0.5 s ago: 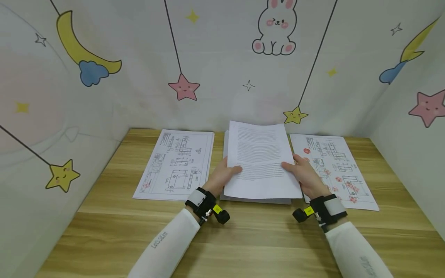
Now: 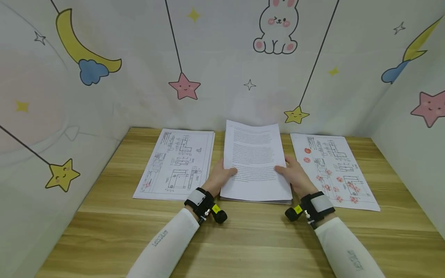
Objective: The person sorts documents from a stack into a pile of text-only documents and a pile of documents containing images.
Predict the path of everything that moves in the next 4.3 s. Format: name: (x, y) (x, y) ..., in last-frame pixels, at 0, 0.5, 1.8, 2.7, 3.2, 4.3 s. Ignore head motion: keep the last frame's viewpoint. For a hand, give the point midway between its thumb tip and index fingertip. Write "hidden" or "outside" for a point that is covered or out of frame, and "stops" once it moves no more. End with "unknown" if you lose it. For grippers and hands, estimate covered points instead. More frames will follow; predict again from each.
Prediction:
left hand: (231, 162) (227, 164) (228, 164) (269, 167) (289, 174) (306, 181)
right hand: (273, 160) (273, 160) (279, 176) (307, 163) (324, 166) (344, 175)

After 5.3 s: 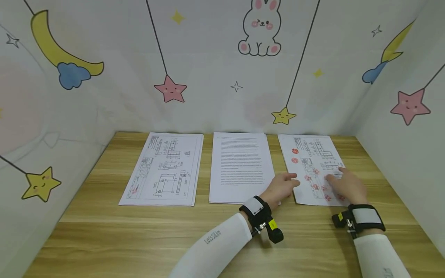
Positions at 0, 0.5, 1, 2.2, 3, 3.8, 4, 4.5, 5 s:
technical drawing sheet with red stamps: (316, 168) (316, 168) (316, 168) (316, 167) (318, 160) (312, 159) (310, 158) (294, 158) (274, 165)
left hand: (293, 177) (294, 177) (292, 174) (297, 177) (290, 176) (257, 156) (254, 157) (260, 157) (253, 169)
right hand: (330, 173) (338, 169) (336, 170) (330, 173) (334, 167) unknown

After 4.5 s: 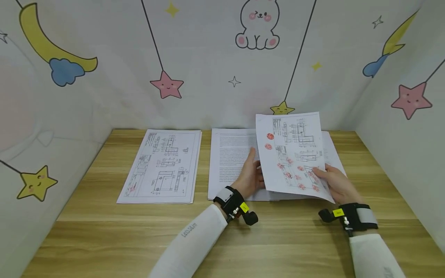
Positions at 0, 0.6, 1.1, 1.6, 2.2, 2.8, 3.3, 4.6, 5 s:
technical drawing sheet with red stamps: (293, 154) (273, 161) (260, 156) (248, 153) (231, 158) (209, 150) (186, 147) (166, 163) (166, 165)
left hand: (259, 154) (252, 166) (236, 162) (221, 160) (209, 158) (185, 154) (161, 153) (137, 163) (138, 166)
right hand: (306, 163) (295, 160) (293, 146) (270, 142) (247, 153) (227, 154) (211, 159) (188, 176) (189, 177)

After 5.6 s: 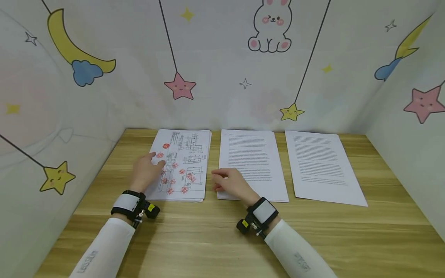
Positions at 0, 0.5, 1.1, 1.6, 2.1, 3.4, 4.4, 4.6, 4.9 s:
white sheet of printed text: (322, 166) (322, 166) (322, 166) (322, 166) (322, 166) (321, 165) (311, 156) (305, 153) (287, 150)
left hand: (157, 158) (188, 155) (230, 158) (262, 166) (286, 173) (297, 173) (286, 174) (276, 171) (259, 169)
right hand: (209, 174) (237, 161) (280, 157) (304, 162) (328, 171) (327, 175) (332, 163) (332, 158) (322, 155)

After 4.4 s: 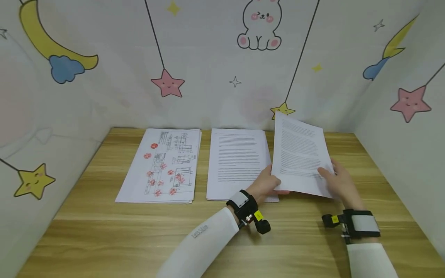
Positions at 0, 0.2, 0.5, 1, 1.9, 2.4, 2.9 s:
white sheet of printed text: (301, 155) (295, 153) (277, 149) (256, 147) (239, 158) (240, 162) (241, 164)
left hand: (277, 174) (266, 170) (249, 169) (226, 170) (211, 167) (213, 171) (213, 176)
right hand: (321, 162) (322, 157) (312, 154) (275, 153) (258, 159) stops

